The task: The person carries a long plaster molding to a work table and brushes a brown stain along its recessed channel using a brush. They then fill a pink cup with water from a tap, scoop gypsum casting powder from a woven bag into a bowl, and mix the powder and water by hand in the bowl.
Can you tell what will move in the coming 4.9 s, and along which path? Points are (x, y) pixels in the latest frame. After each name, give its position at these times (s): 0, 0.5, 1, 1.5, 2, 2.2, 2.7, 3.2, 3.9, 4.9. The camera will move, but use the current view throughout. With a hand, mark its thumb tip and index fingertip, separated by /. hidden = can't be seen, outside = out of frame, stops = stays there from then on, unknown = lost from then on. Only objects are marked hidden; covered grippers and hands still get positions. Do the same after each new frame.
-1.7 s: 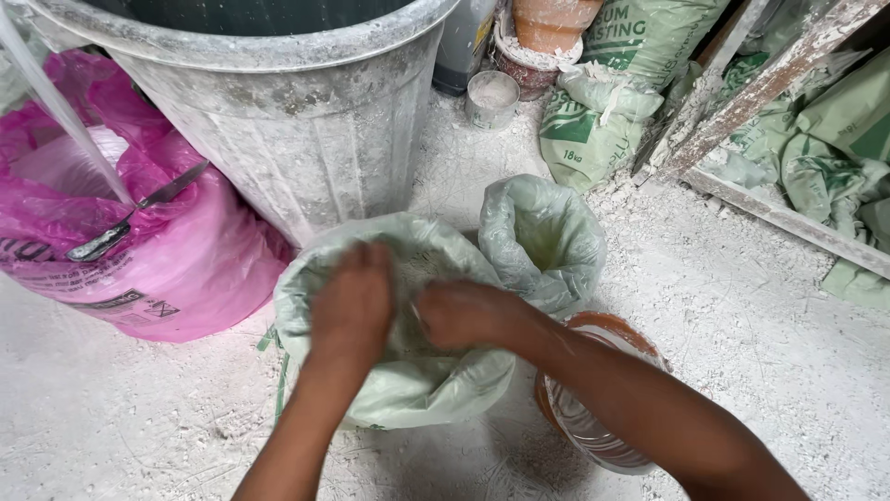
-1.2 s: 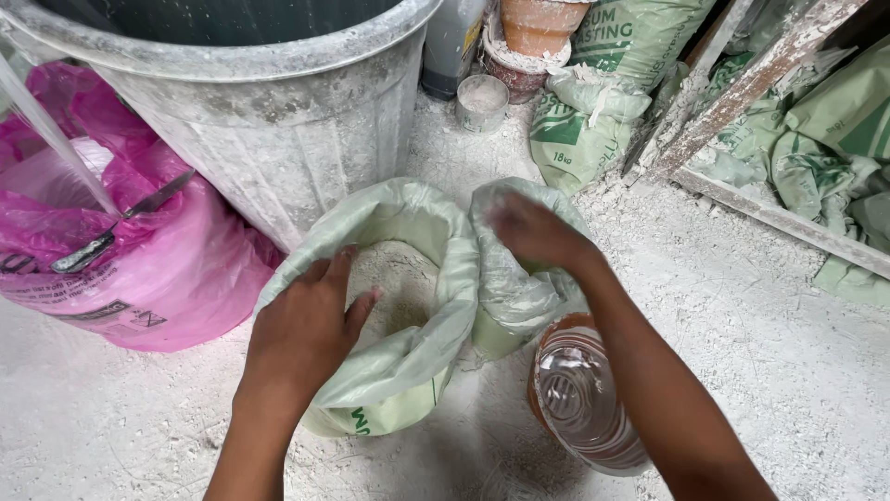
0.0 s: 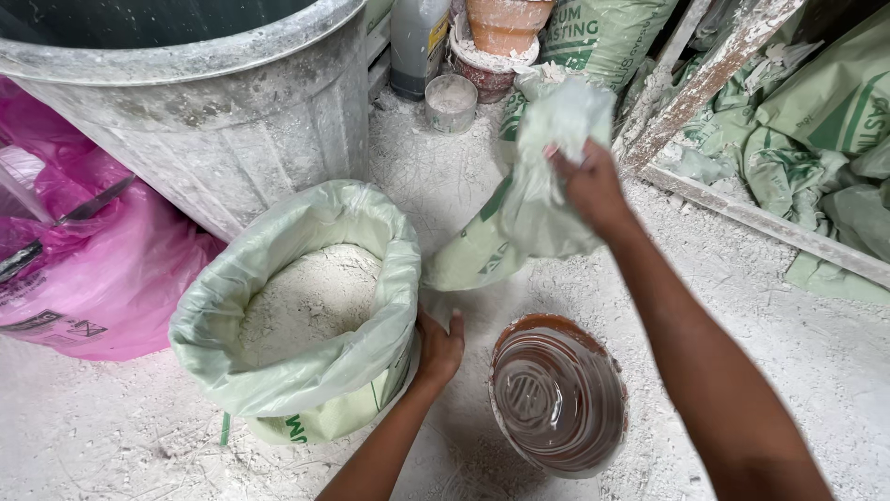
limp green sack with clear liner: (535, 195) (660, 123) outside hidden hidden hidden outside (79, 262) (211, 189) (259, 73)
left hand: (463, 304)/(414, 286) (331, 156)/(357, 140) unknown

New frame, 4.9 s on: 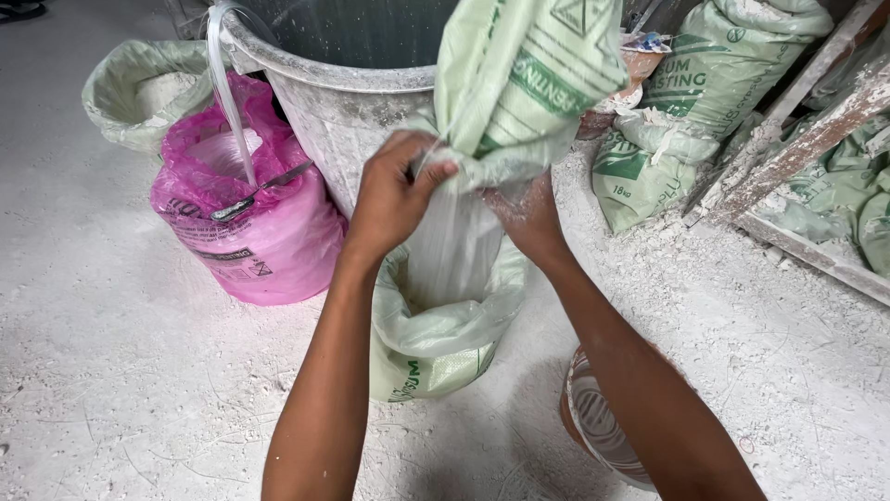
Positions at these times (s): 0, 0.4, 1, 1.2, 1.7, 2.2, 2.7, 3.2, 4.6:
limp green sack with clear liner: (515, 97) (506, 82) (587, 161) (592, 207) (588, 228) (584, 229) (584, 229) (597, 244) (583, 237)
left hand: (456, 166)/(447, 145) (458, 239)/(443, 224) (448, 229)/(444, 211) (451, 240)/(453, 220) (439, 197)/(433, 188) (447, 224)/(444, 225) (454, 223)/(422, 211) (425, 222)/(435, 214) (443, 224)/(443, 220)
right hand: (476, 184)/(522, 136) (507, 104)/(546, 72) (464, 227)/(466, 200) (472, 209)/(470, 200) (464, 236)/(473, 223) (473, 199)/(492, 186) (466, 216)/(484, 194) (486, 227)/(498, 206) (459, 224)/(471, 206)

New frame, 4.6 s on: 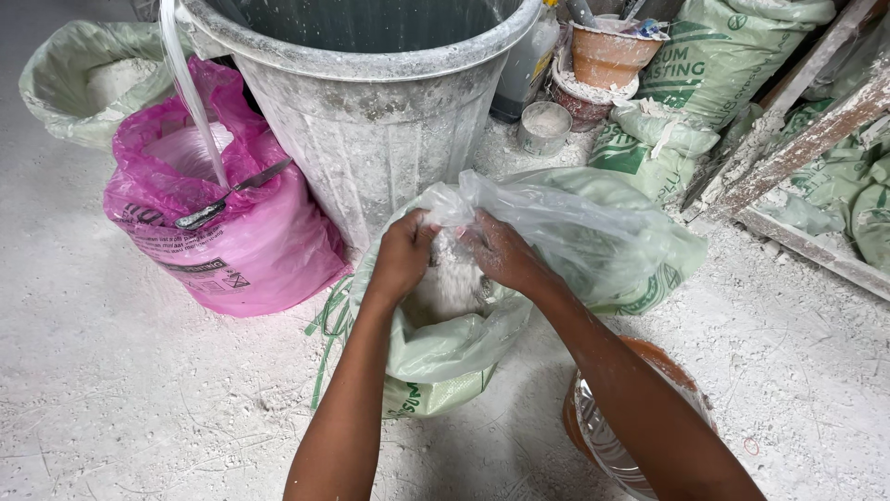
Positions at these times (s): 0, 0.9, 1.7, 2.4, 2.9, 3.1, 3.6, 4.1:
limp green sack with clear liner: (591, 239) (603, 256) (607, 253) (604, 254) (605, 255) stops
left hand: (438, 226)/(437, 221) (443, 223)/(431, 227) (436, 211)/(434, 227) (433, 251)/(439, 225) (419, 269)/(438, 257) (420, 280)/(442, 248) (446, 274)/(446, 248) (445, 254)/(459, 216)
right hand: (456, 227)/(468, 206) (485, 202)/(495, 178) (455, 253)/(464, 225) (471, 233)/(475, 219) (474, 248)/(466, 232) (477, 256)/(477, 247) (497, 253)/(490, 223) (498, 273)/(494, 237)

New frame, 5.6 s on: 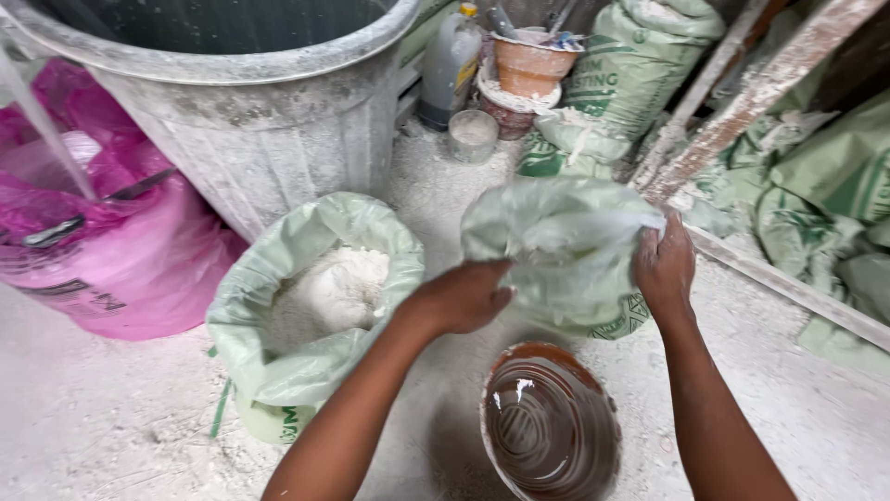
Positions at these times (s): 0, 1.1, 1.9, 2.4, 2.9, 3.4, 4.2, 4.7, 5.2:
open green sack of gypsum powder: (317, 309) (339, 324) (344, 332) (323, 336) (323, 336) (323, 336) (316, 328) stops
limp green sack with clear liner: (563, 253) (440, 179) stops
left hand: (511, 291)/(510, 262) (284, 293)/(269, 280) (299, 283)/(291, 267) (317, 258)/(287, 224) (480, 363)/(477, 318) (356, 291)/(329, 251) (305, 278)/(283, 245) (325, 261)/(294, 219) (496, 326)/(484, 294)
right hand: (645, 220)/(665, 192) (382, 339)/(393, 337) (353, 358)/(355, 351) (330, 318)/(328, 303) (525, 426)/(508, 408) (513, 366)/(502, 327) (340, 359)/(335, 341) (331, 321)/(329, 290) (532, 403)/(526, 367)

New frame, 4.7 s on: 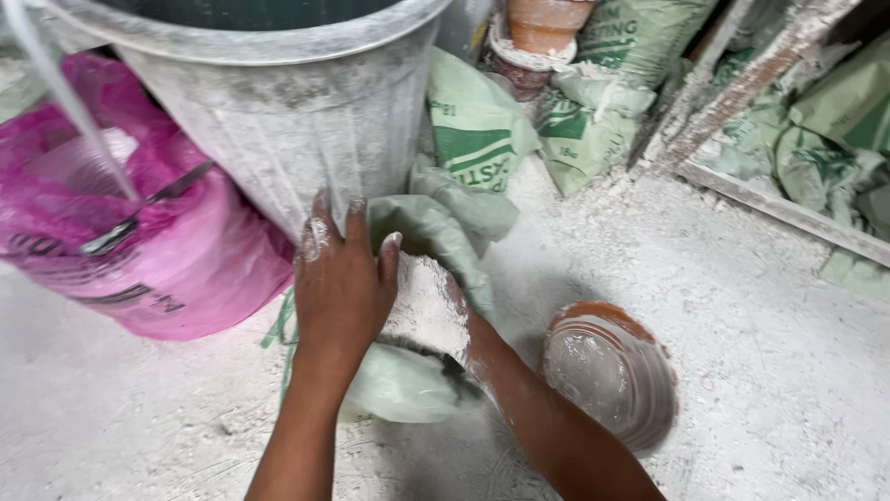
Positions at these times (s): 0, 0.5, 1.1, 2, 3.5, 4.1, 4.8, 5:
open green sack of gypsum powder: (406, 313) (406, 313) (406, 313) (406, 313) (393, 321) (382, 316) (407, 311) (407, 311)
plaster-streaked orange mixing bowl: (609, 376) (609, 376) (599, 383) (530, 349) (546, 352) stops
left hand: (395, 242)/(357, 203) (570, 290)/(548, 260) (554, 402)/(534, 401) (484, 385)/(482, 401) (382, 234)/(360, 218) (487, 254)/(464, 233) (343, 258)/(331, 223) (345, 259)/(340, 230)
right hand: (385, 302)/(377, 272) (583, 361)/(572, 327) (640, 339)/(643, 325) (558, 299)/(567, 303) (399, 267)/(385, 254) (528, 343)/(521, 327) (374, 293)/(355, 265) (394, 327)/(375, 301)

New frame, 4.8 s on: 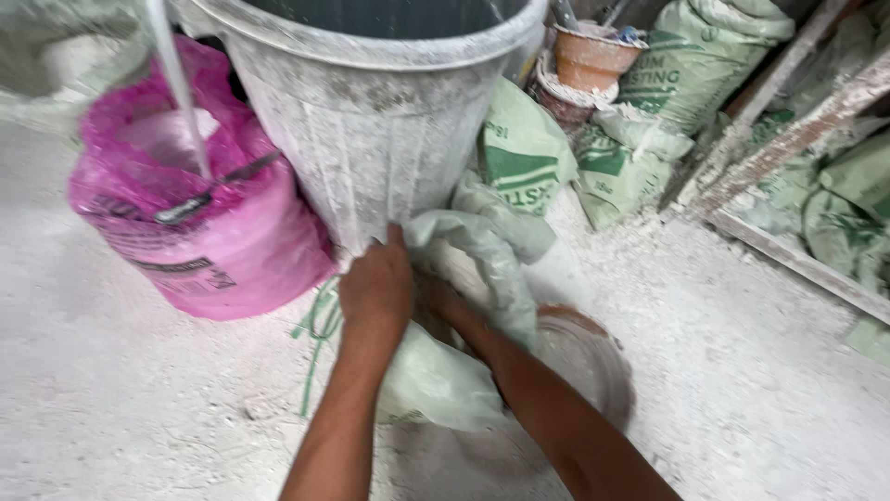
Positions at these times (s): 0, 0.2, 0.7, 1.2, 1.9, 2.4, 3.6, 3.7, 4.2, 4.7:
left hand: (395, 261)/(387, 227) (398, 262)/(396, 235) (462, 239)/(436, 201) (524, 273)/(506, 225) (485, 258)/(460, 213) (463, 267)/(439, 231) (572, 364)/(562, 339) (569, 365)/(558, 342) (511, 336)/(500, 327) (515, 343)/(501, 336)
right hand: (412, 299)/(395, 271) (426, 335)/(408, 308) (433, 311)/(425, 274) (561, 360)/(548, 321) (460, 316)/(460, 268) (419, 338)/(411, 314) (551, 368)/(560, 369) (544, 387)/(545, 382) (523, 317)/(512, 298) (438, 307)/(415, 302)

